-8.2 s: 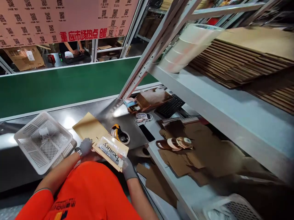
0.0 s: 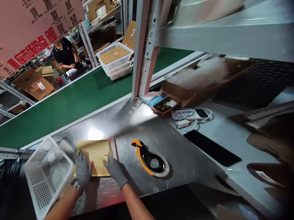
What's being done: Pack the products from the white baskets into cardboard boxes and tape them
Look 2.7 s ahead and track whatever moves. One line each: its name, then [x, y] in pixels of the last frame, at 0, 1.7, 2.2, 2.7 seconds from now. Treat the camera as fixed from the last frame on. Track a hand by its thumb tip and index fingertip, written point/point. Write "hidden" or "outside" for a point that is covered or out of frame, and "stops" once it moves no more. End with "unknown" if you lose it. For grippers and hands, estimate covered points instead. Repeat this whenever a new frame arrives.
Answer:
yellow padded envelope: [96, 158] [90, 154] hidden hidden
left hand: [90, 161]/[87, 152] [105, 176]/[105, 152] unknown

